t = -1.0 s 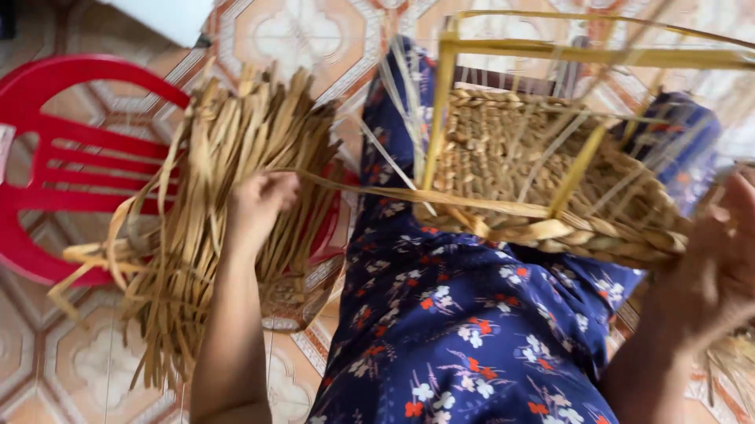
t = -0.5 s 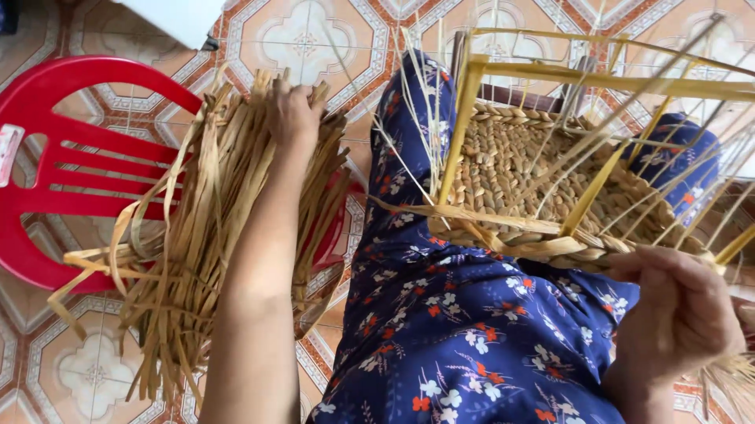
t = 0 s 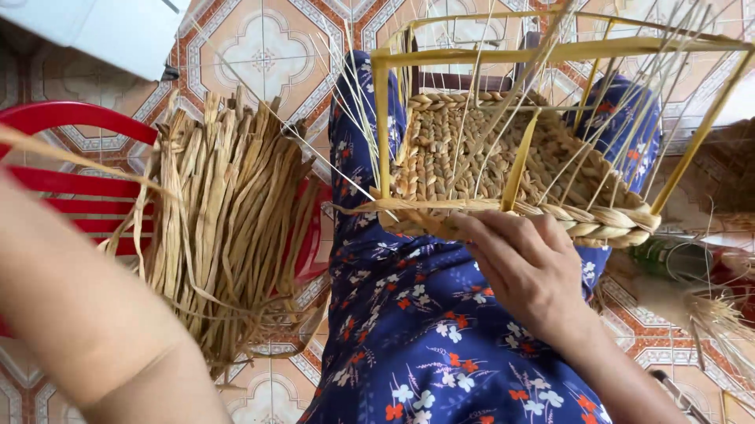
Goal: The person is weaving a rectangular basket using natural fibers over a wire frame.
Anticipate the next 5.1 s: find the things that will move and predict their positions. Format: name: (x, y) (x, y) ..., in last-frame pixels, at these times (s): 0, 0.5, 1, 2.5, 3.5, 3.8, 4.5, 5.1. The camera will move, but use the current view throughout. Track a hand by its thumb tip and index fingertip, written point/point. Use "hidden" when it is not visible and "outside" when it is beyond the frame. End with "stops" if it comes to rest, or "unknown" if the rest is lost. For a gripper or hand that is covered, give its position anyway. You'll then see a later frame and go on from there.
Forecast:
rectangular woven basket with wire frame: (519, 153) (531, 185) (551, 186) (548, 186) (522, 191) (519, 181) stops
long dried fiber strand: (77, 159) (514, 299) (514, 309) (453, 252) (453, 272) (460, 256) (443, 243) (414, 216)
left hand: (60, 22)/outside (426, 298)/(437, 254) (503, 246)/(500, 228) (430, 258)/(432, 252) (466, 273)/(433, 192) (436, 236)/(437, 230) (424, 252)/(425, 246) (448, 245)/(446, 230)
right hand: (477, 247)/(468, 222) (518, 335)/(497, 306) (534, 229)/(547, 217) (511, 254)/(510, 217) (483, 226)/(479, 213) (483, 219)/(489, 211) (481, 248)/(482, 218) (471, 234)/(476, 221)

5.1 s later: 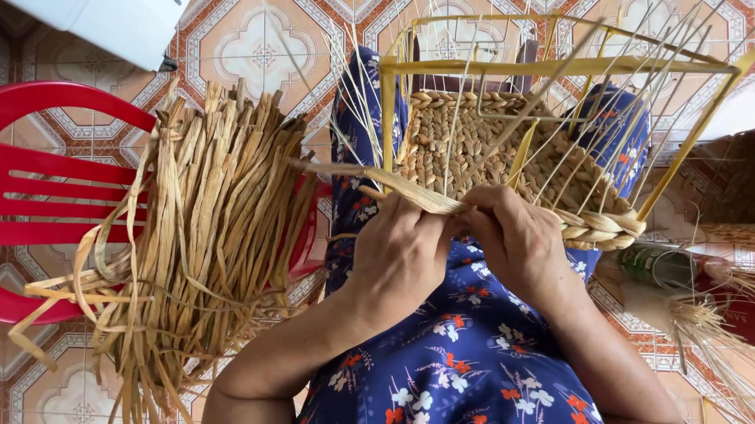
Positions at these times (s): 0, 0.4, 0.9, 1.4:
long dried fiber strand: (413, 193) (410, 209) (408, 202) (329, 147)
left hand: (445, 222)/(443, 208) (440, 232)/(432, 247) (431, 214)/(433, 199) (399, 182)/(448, 179)
right hand: (467, 213)/(472, 200) (471, 221)/(476, 206) (473, 215)/(481, 200) (470, 197)/(467, 187)

